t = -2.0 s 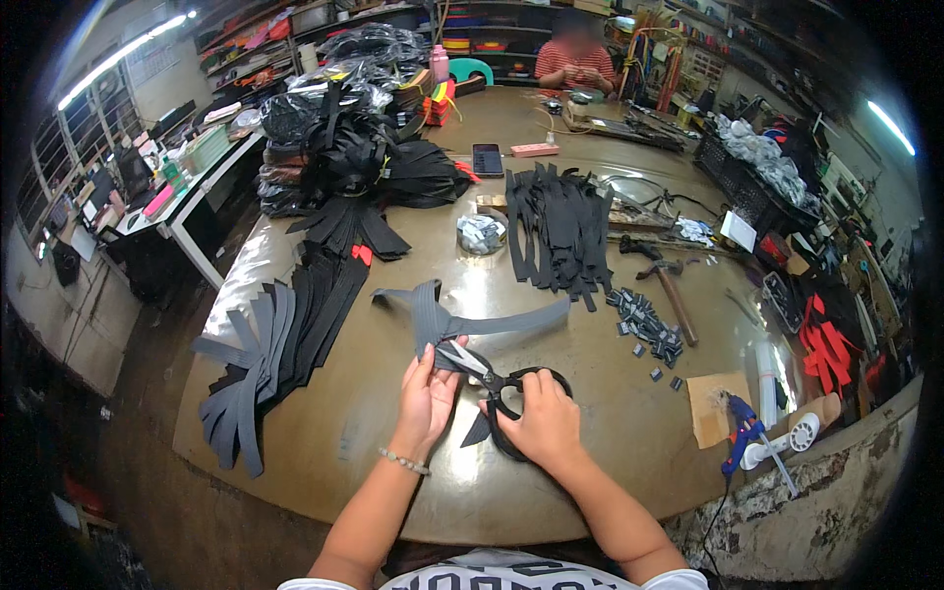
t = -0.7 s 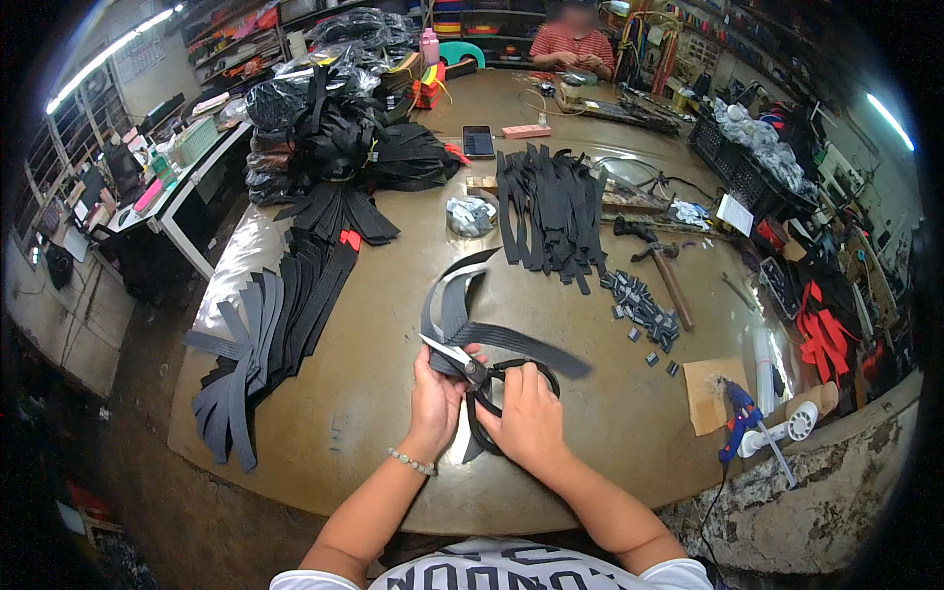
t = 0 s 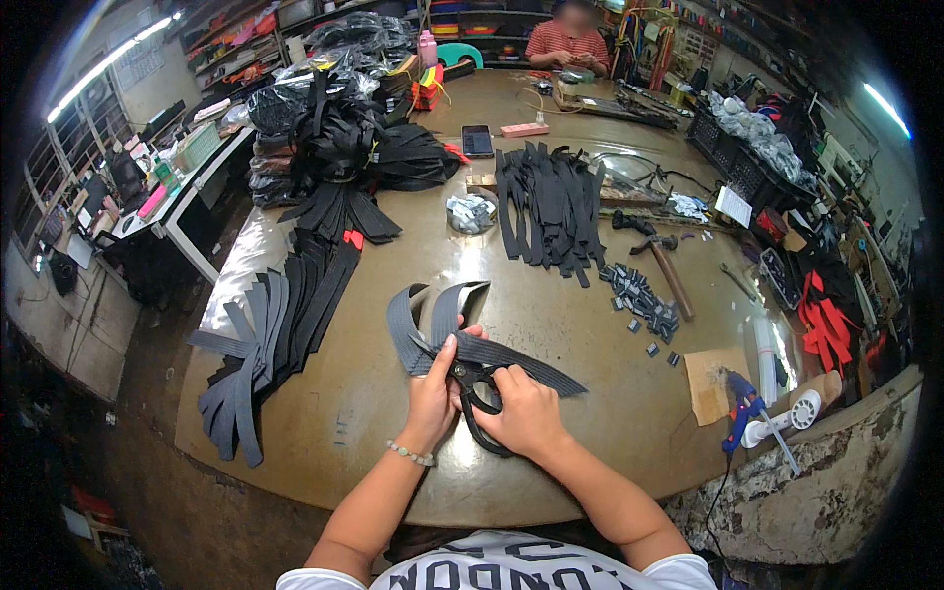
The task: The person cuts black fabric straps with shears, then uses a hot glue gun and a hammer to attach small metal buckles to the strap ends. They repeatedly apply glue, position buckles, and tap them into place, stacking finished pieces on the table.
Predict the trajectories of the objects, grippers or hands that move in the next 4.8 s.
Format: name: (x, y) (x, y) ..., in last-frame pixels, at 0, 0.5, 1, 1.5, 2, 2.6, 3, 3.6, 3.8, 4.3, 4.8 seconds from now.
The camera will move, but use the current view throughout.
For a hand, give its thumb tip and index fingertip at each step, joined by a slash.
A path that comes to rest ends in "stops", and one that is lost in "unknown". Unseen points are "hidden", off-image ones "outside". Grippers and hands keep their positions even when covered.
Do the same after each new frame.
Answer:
black-handled shears: (468, 378) (479, 388) (500, 385) (497, 385) (498, 381) (504, 379) (504, 378) (531, 385) stops
gray V-shaped fabric strap: (443, 345) (337, 347) (447, 452) (157, 265) (223, 357) hidden hidden hidden hidden hidden hidden
stack of black and gray V-shaped straps: (274, 327) (274, 327) (274, 327) (274, 327) (268, 339) (277, 336) (297, 346) (366, 360) (381, 366) (373, 365) (389, 398)
left hand: (449, 339)/(460, 319) (325, 324)/(349, 292) (453, 455)/(462, 488) (199, 303)/(178, 312) (277, 391)/(237, 359) (277, 388)/(252, 343) (287, 398)/(280, 337) (360, 411)/(342, 365) (379, 418)/(357, 380) (346, 421)/(392, 390) (318, 406)/(426, 409)
right hand: (468, 407)/(498, 389) (462, 412)/(500, 382) (507, 400)/(544, 372) (510, 397)/(549, 371) (508, 398)/(547, 370) (505, 399)/(544, 372) (508, 400)/(543, 373) (450, 389)/(456, 357) (419, 396)/(416, 368) (413, 394)/(400, 291) (422, 414)/(363, 351)

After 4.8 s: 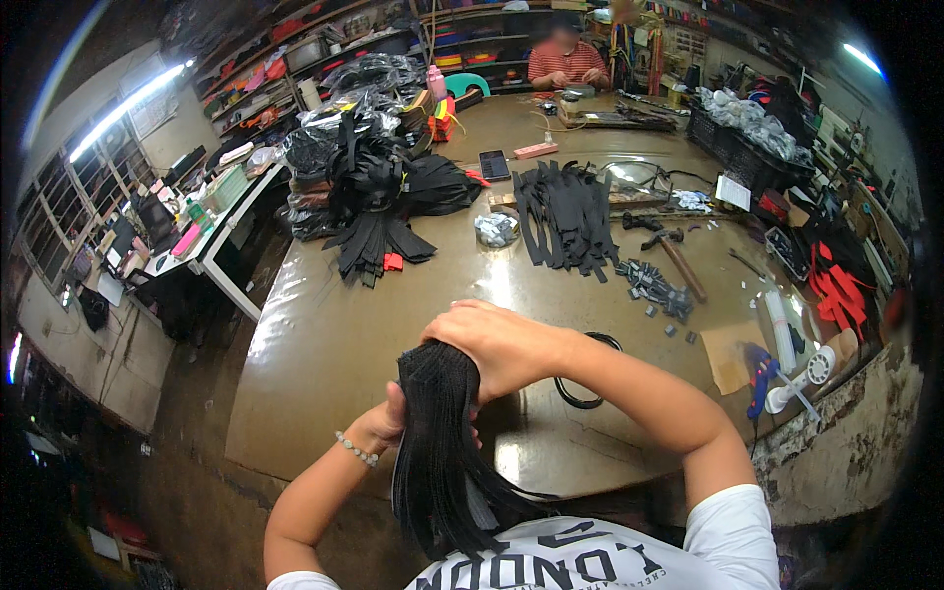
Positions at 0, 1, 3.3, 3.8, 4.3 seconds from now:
black-handled shears: (581, 369) (581, 369) (620, 409) (727, 275) (733, 274)
stack of black and gray V-shaped straps: (440, 386) (441, 273) (444, 287) stops
left hand: (381, 387)/(472, 393) (438, 289)/(400, 247) unknown
right hand: (469, 393)/(418, 339) (435, 289)/(417, 240) (617, 433)/(641, 418) (723, 273)/(741, 268) (627, 316)/(657, 281)

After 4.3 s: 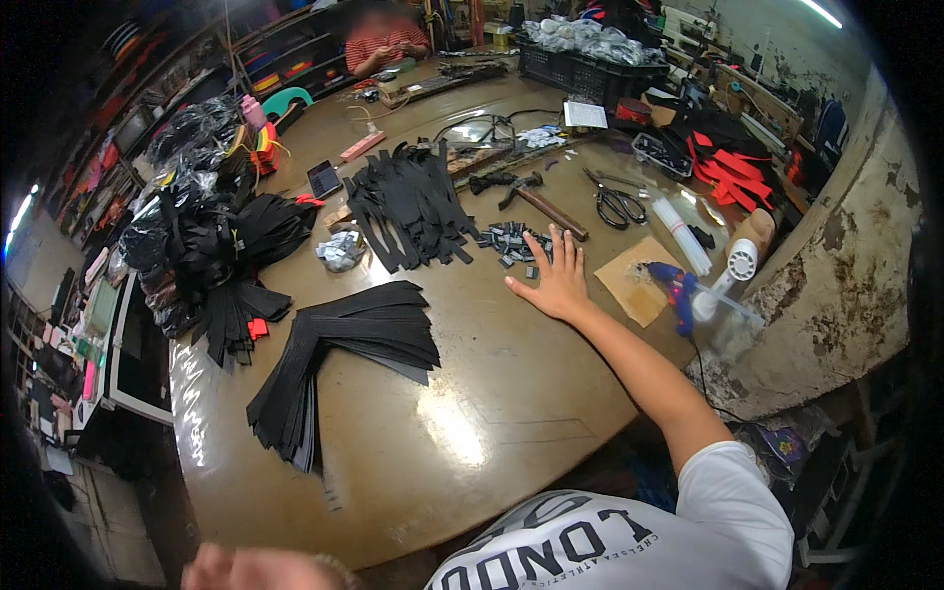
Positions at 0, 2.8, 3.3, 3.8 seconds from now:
right hand: (510, 284)/(528, 235) (528, 253)/(536, 225) (529, 255)/(535, 228) (641, 387)/(601, 369)

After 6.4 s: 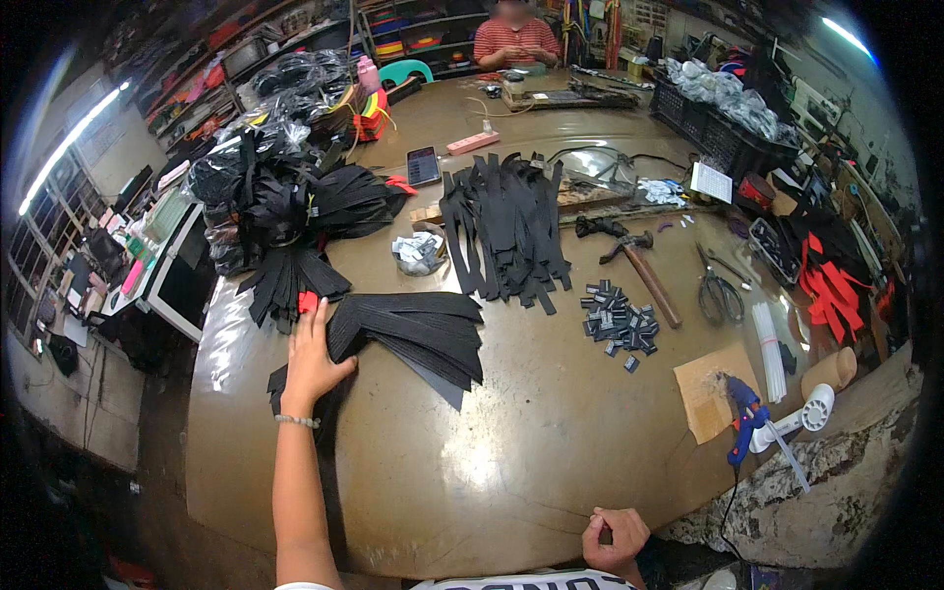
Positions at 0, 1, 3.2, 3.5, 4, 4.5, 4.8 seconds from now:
stack of black and gray V-shaped straps: (351, 322) (369, 300) stops
bunch of small white and black labels: (419, 251) (418, 249) (422, 246) (384, 206) (393, 218) (419, 244) (418, 241)
left hand: (349, 364)/(325, 302) (463, 278)/(450, 278) (416, 258)/(416, 238) (387, 204)/(393, 204) (407, 211)/(412, 220) (420, 263)/(401, 244) (417, 264)/(401, 239)
right hand: (597, 519)/(599, 515) (597, 520)/(600, 513) (597, 523)/(601, 514) (599, 524)/(603, 513) (599, 523)/(601, 520) (594, 529)/(602, 538) (594, 530)/(600, 539)

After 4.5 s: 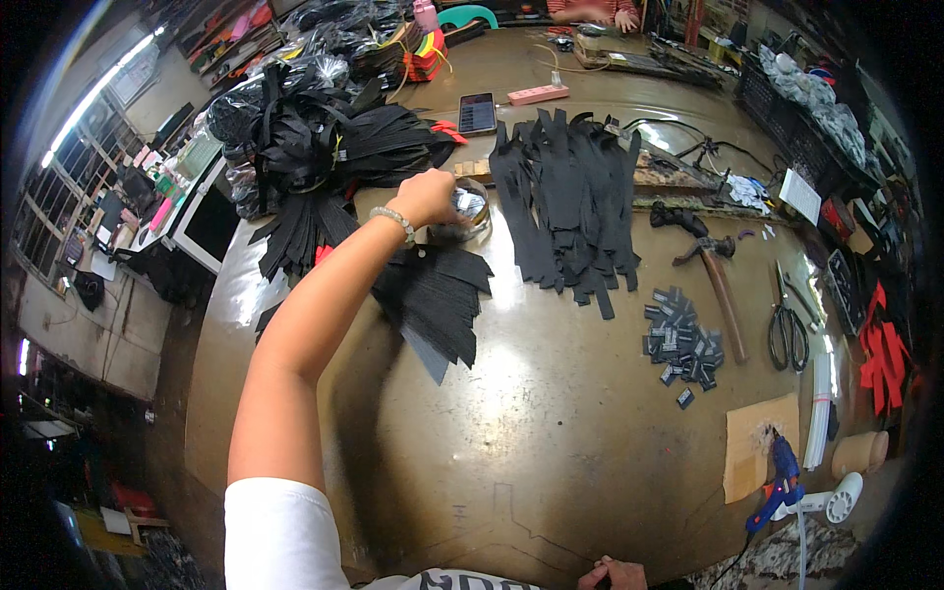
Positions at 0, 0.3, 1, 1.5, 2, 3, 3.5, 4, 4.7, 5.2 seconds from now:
bunch of small white and black labels: (463, 202) (463, 199) (428, 158) (451, 198) (454, 195) (460, 192) (464, 196) (445, 162) (406, 295) (358, 297)
left hand: (462, 224)/(442, 199) (458, 225)/(443, 195) (432, 168)/(427, 180) (447, 223)/(431, 203) (442, 194)/(438, 186) (461, 203)/(452, 190) (460, 208)/(446, 195) (441, 178)/(436, 171) (423, 287)/(434, 285) (358, 277)/(373, 279)
right hand: (593, 563)/(598, 573) (592, 565)/(595, 574) (593, 566)/(595, 572) (596, 564)/(599, 570) (586, 570)/(590, 575) (594, 565)/(596, 564) (591, 568)/(596, 564) (594, 559)/(596, 554) (446, 369)/(407, 337) (473, 271)/(476, 260)

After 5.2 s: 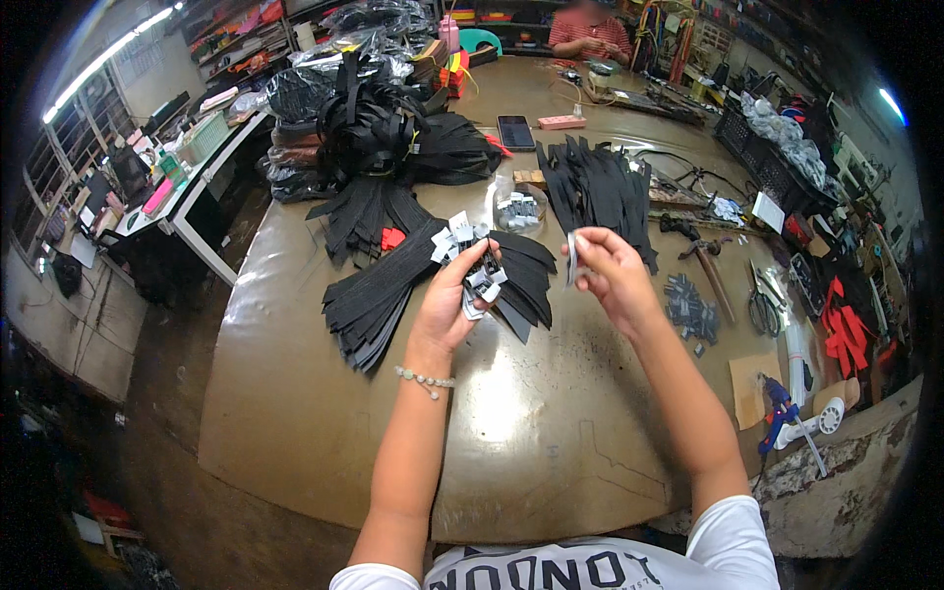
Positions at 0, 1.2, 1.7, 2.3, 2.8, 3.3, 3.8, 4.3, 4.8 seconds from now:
bunch of small white and black labels: (470, 263) (612, 416) (595, 433) (566, 399) (567, 403) (566, 409) (569, 411) (533, 271) (531, 289)
small white label strip: (571, 258) (643, 387) hidden hidden hidden hidden hidden hidden hidden
straight black fabric strap: hidden hidden hidden hidden hidden hidden hidden (559, 221) (571, 241)
left hand: (473, 245)/(488, 248) (627, 420)/(620, 423) (616, 428)/(614, 437) (563, 366)/(586, 356) (575, 372)/(593, 362) (569, 364)/(592, 364) (583, 375)/(593, 370) (557, 261)/(548, 260) (560, 277)/(550, 290)
right hand: (576, 244)/(569, 239) (635, 389)/(611, 360) (615, 413)/(594, 391) (812, 554)/(783, 574) unknown

